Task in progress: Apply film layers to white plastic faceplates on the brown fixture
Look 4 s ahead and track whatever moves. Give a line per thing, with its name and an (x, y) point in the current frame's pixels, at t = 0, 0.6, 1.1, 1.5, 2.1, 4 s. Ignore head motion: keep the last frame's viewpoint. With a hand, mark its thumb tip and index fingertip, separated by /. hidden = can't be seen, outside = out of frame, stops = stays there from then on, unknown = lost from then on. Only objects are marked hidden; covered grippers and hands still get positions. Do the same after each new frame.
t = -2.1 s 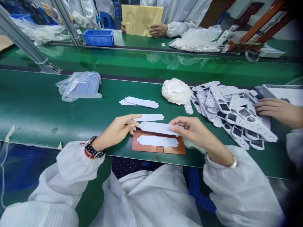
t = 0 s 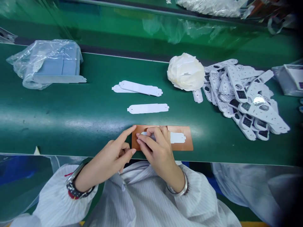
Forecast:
white backing paper strip: hidden hidden hidden (159, 138) hidden (197, 65)
left hand: (135, 148)/(136, 126) (135, 147)/(138, 125) (138, 135)/(146, 126) (139, 135)/(145, 129) (139, 134)/(143, 128) (154, 164)/(153, 141)
right hand: (141, 138)/(136, 136) (141, 138)/(137, 138) (142, 136)/(142, 140) (168, 137)/(165, 141) unknown

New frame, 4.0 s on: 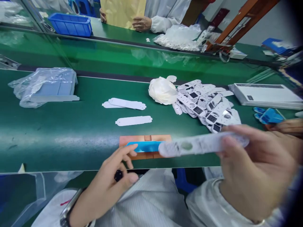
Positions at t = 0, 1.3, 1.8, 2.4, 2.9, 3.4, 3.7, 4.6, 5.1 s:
white plastic remote faceplate: (204, 144) (163, 128) (156, 141) (163, 133) (152, 146) (149, 146) (148, 147) (148, 146) hidden
left hand: (135, 169)/(137, 149) (128, 151)/(130, 141) (129, 153)/(130, 139) (128, 152)/(130, 139) (128, 152)/(130, 138) (129, 152)/(131, 144) (128, 151)/(131, 144) (128, 148)/(135, 142) unknown
right hand: (194, 151)/(189, 141) (181, 140)/(179, 132) (174, 148)/(171, 139) (183, 143)/(175, 139) (169, 150)/(165, 142) (164, 149)/(159, 141) (163, 149)/(160, 140) (164, 147)/(161, 144) (157, 129)/(154, 122)

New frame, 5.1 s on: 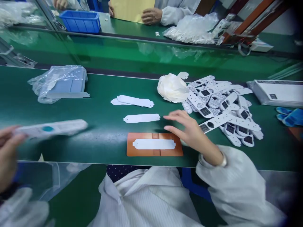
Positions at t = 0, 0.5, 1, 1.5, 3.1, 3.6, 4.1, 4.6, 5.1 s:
blue film strip with white backing: (142, 118) (144, 123) (154, 143) (155, 143) hidden (155, 142) (156, 140) (151, 139) (151, 139)
white backing paper strip: hidden hidden hidden hidden hidden hidden hidden (162, 141) outside
right hand: (166, 128)/(163, 120) (156, 121)/(157, 123) (168, 142)/(167, 141) (169, 142)/(168, 141) unknown

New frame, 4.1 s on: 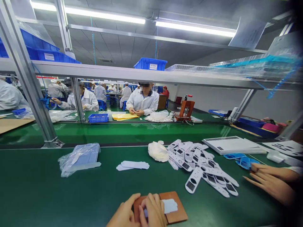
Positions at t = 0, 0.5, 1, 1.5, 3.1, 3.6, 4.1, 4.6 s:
white plastic remote faceplate: (194, 180) (194, 180) (194, 180) (194, 180) (194, 180) (195, 183) outside (168, 218)
white backing paper strip: hidden (166, 205) (262, 184) (201, 167) (161, 147) hidden hidden hidden
left hand: (138, 226)/(139, 198) outside/(139, 197) (143, 223)/(140, 198) (156, 213)/(158, 193) (149, 199)/(156, 192) (146, 207)/(149, 201) outside outside
right hand: (139, 207)/(135, 209) (174, 198)/(172, 203) (246, 190)/(245, 194) (203, 171)/(203, 175) (165, 147)/(164, 149) (201, 184)/(188, 181) outside (186, 226)/(180, 210)

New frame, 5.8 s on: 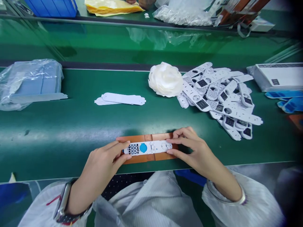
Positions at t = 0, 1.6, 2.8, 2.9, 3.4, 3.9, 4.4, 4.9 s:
blue film strip with white backing: (124, 98) (123, 99) (148, 147) (149, 147) (146, 148) (138, 150) (143, 149) (143, 149)
left hand: (127, 151)/(130, 146) outside (121, 168)/(127, 146) (122, 167)/(128, 146) (120, 160)/(119, 134) (119, 162)/(120, 134) (122, 159)/(121, 132) (121, 158)/(122, 134)
right hand: (168, 149)/(166, 143) (134, 103)/(134, 98) (170, 150)/(164, 142) (170, 151)/(165, 142) (155, 152)/(155, 144) (121, 148)/(127, 146) (121, 149)/(119, 144) (125, 153)/(123, 151)

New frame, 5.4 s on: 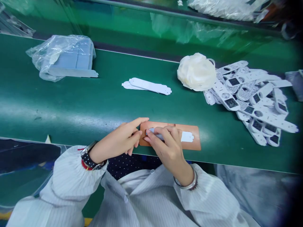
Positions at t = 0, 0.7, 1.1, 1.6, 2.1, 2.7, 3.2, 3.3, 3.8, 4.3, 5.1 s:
blue film strip with white backing: (170, 135) (170, 134) (163, 138) (169, 135) stops
white backing paper strip: hidden hidden hidden (188, 135) (162, 137) (94, 140) (207, 82) (206, 70) (197, 72) (195, 73) hidden
left hand: (141, 133)/(150, 121) (144, 132)/(157, 119) (147, 135)/(157, 121) (147, 135)/(156, 118) (144, 140)/(151, 112) (107, 148)/(117, 160) (149, 131)/(159, 120) (145, 127)/(151, 120) (136, 124)/(138, 123) (134, 122)/(137, 120) (130, 119)/(138, 114)
right hand: (149, 138)/(145, 135) (142, 134)/(152, 136) (148, 133)/(150, 138) (198, 137)/(207, 142) unknown

